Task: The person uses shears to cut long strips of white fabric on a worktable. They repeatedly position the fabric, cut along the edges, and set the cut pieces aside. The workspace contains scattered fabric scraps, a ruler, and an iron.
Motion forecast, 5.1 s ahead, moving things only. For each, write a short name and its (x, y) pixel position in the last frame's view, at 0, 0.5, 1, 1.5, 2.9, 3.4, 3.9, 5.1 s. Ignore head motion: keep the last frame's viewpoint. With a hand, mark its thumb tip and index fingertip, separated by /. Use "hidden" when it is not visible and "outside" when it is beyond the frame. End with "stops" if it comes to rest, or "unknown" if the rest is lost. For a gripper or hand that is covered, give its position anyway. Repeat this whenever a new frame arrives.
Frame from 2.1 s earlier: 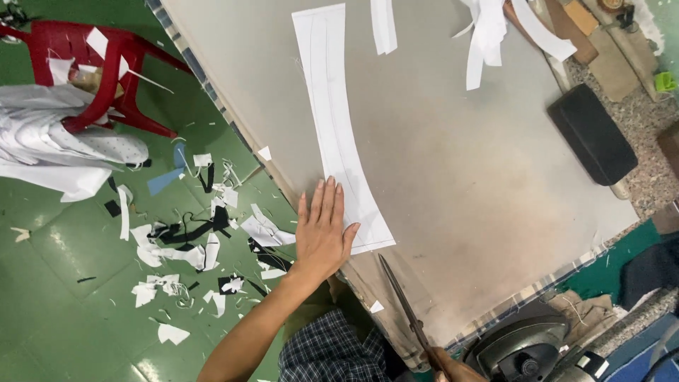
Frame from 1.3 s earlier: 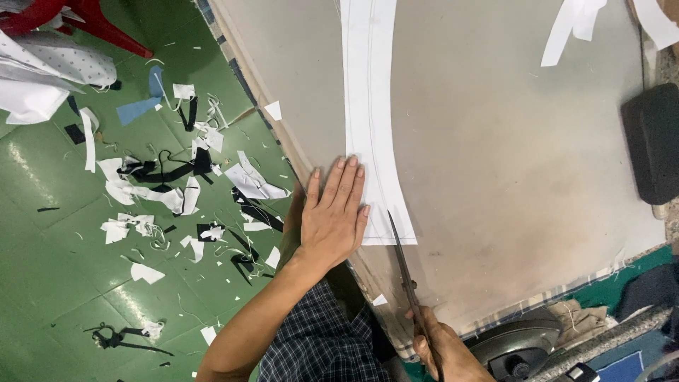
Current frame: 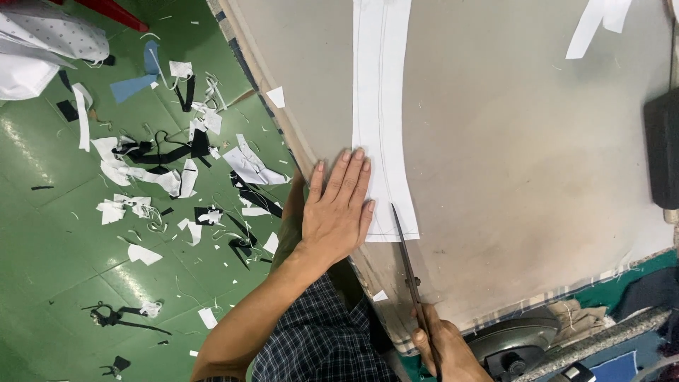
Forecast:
large dark tailor's shears: (412, 283) (412, 275) (406, 261) (406, 261) (395, 234) (389, 204) (384, 199) (378, 154)
wide white fabric piece with pencil lines: (378, 104) (378, 101) (378, 97) (378, 100) (378, 52) (377, 51) (375, 48) (378, 25)
left hand: (373, 201)/(368, 160) (374, 201)/(369, 160) (373, 202)/(369, 160) (375, 203)/(369, 160) (367, 130)/(365, 80) (363, 128)/(362, 79) (361, 126)/(361, 77) (364, 36)/outside
right hand: (414, 323)/(404, 319) (419, 317)/(406, 313) (405, 306)/(398, 300) (405, 304)/(400, 304) (386, 273)/(381, 279) (381, 244)/(371, 249) (371, 237)/(364, 240) (364, 188)/(368, 227)

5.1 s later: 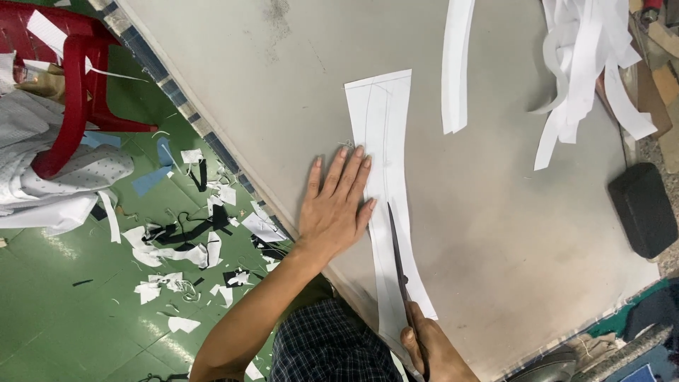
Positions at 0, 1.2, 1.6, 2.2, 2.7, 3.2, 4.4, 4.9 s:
large dark tailor's shears: (402, 281) (396, 256) (395, 254) (393, 241) (392, 232) (390, 226) (386, 202) (387, 202)
wide white fabric piece with pencil lines: (385, 191) (383, 184) (381, 185) (382, 201) (384, 180) (383, 170) (378, 152) (377, 150)
left hand: (376, 200)/(370, 156) (375, 197)/(370, 154) (376, 197)/(370, 154) (372, 200)/(367, 157) (374, 129)/(379, 86) (375, 127)/(379, 82) (372, 124)/(376, 79) (374, 123)/(376, 76)
right hand: (399, 322)/(406, 344) (393, 300)/(395, 312) (390, 294)/(391, 311) (391, 281)/(380, 279) (391, 268)/(399, 293) (384, 261)/(383, 284) (378, 239)/(375, 250) (377, 238)/(374, 253)

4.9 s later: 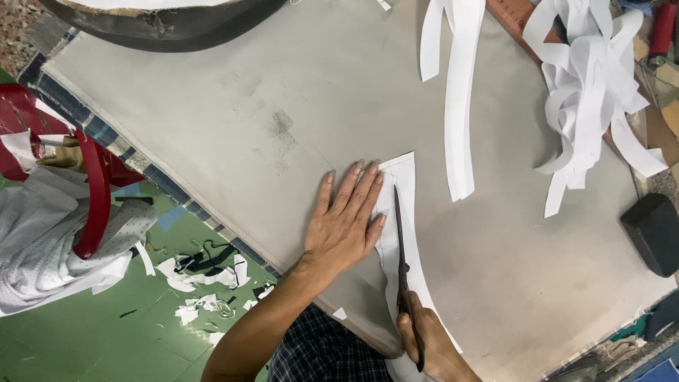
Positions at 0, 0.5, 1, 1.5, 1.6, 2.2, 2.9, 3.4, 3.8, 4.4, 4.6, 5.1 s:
large dark tailor's shears: (404, 270) (406, 271) (403, 251) (408, 240) (417, 245) (503, 324) (530, 373) (525, 380) outside (553, 337) stops
wide white fabric piece with pencil lines: (392, 260) (391, 263) (390, 260) (394, 268) (398, 269) (417, 295) (407, 232) (401, 241) (401, 241) (395, 227) (417, 301) outside
narrow curved white fabric strip: hidden hidden hidden hidden (404, 257) (404, 257) (404, 257) (400, 247) (458, 296) (442, 281) stops
left hand: (385, 214)/(382, 173) (385, 215)/(382, 173) (384, 215)/(381, 173) (384, 217)/(380, 171) (384, 218)/(379, 172) (401, 230)/(395, 182) (418, 265)/(423, 243) (443, 336)/(450, 314) (494, 325)/(493, 300) (391, 277)/(383, 269) (441, 353)/(443, 321) outside
right hand: (399, 314)/(397, 319) (402, 314)/(398, 324) (396, 295)/(398, 304) (398, 285)/(398, 292) (404, 290)/(400, 290) (457, 339)/(441, 326) (486, 379)/(485, 367) outside/(484, 374) outside/(484, 373) (493, 358)/(511, 348) outside/(502, 374) outside

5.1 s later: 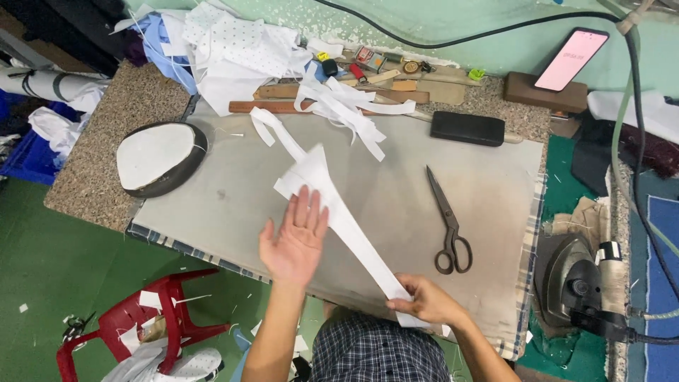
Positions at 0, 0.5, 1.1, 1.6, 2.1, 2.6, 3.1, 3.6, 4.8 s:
large dark tailor's shears: (450, 222) (450, 222) (448, 222) (453, 221) (450, 224) (454, 263) (468, 344) (428, 333) (422, 331)
wide white fabric piece with pencil lines: (348, 231) (310, 244) (306, 242) (310, 241) (309, 244) (320, 250) (321, 249) (330, 252) (332, 253)
left hand: (272, 222)/(293, 197) (227, 247)/(241, 237) (341, 256)/(335, 258) (251, 329)/(243, 332) (397, 304)/(369, 279) (373, 287)/(357, 266) (371, 289)/(352, 271) stops
right hand: (387, 306)/(381, 293) (391, 274)/(395, 266) (447, 265)/(454, 241) (460, 260)/(464, 238) (455, 260)/(463, 238) (476, 290)/(453, 284) (494, 381)/(494, 379) (442, 362)/(447, 368) (432, 362)/(436, 365)

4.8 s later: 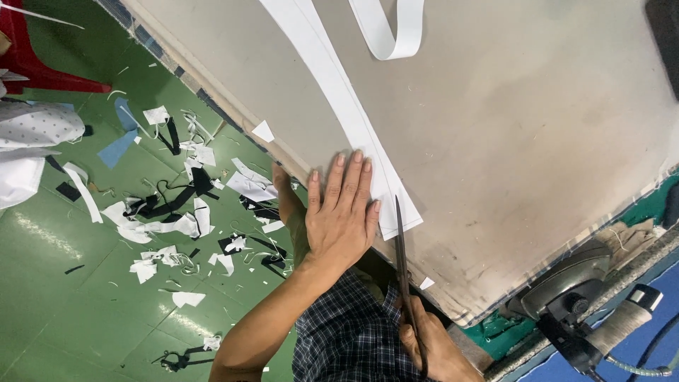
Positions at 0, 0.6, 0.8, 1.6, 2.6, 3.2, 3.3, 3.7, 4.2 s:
large dark tailor's shears: (404, 278) (404, 278) (405, 277) (408, 278) (407, 250) (410, 248) (412, 249) (408, 228) (409, 234)
wide white fabric piece with pencil lines: (347, 106) (347, 109) (346, 110) (348, 112) (344, 103) (344, 104) (345, 104) (339, 97) (328, 77)
left hand: (379, 201)/(368, 160) (378, 201)/(368, 161) (378, 201)/(368, 160) (379, 200)/(368, 160) (379, 202)/(367, 162) (379, 201)/(366, 160) (380, 201)/(367, 160) (374, 203)/(360, 162) (363, 144)/(341, 88)
right hand: (400, 321)/(390, 308) (399, 320)/(388, 313) (397, 321)/(390, 316) (403, 319)/(395, 316) (410, 299)/(400, 288) (409, 292)/(405, 288) (410, 292)/(407, 291) (417, 280)/(407, 270) (414, 285)/(411, 280)

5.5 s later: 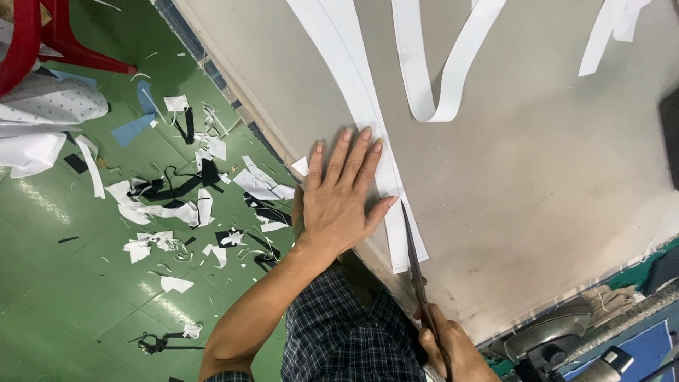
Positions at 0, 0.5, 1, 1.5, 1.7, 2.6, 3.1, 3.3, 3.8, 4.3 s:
large dark tailor's shears: (419, 282) (413, 255) (415, 252) (422, 255) (422, 247) (416, 226) (421, 229) (414, 211) (408, 194) (414, 195)
wide white fabric piece with pencil lines: (370, 129) (369, 123) (368, 122) (368, 120) (367, 114) (364, 108) (364, 106) (363, 105) (360, 101) (361, 97)
left hand: (395, 194)/(380, 139) (383, 176)/(379, 130) (383, 174)/(378, 129) (382, 172)/(373, 125) (375, 153)/(364, 104) (371, 146)/(362, 97) (370, 143)/(357, 90) (367, 139)/(351, 82) (367, 136)/(350, 80) (367, 135)/(348, 76)
right hand: (420, 323)/(411, 323) (410, 302)/(404, 291) (414, 297)/(411, 285) (420, 297)/(416, 295) (427, 289)/(428, 296) (415, 272)/(414, 269) (425, 273)/(413, 268) (421, 259)/(410, 254) (414, 241)/(407, 241) (416, 235)/(414, 241)

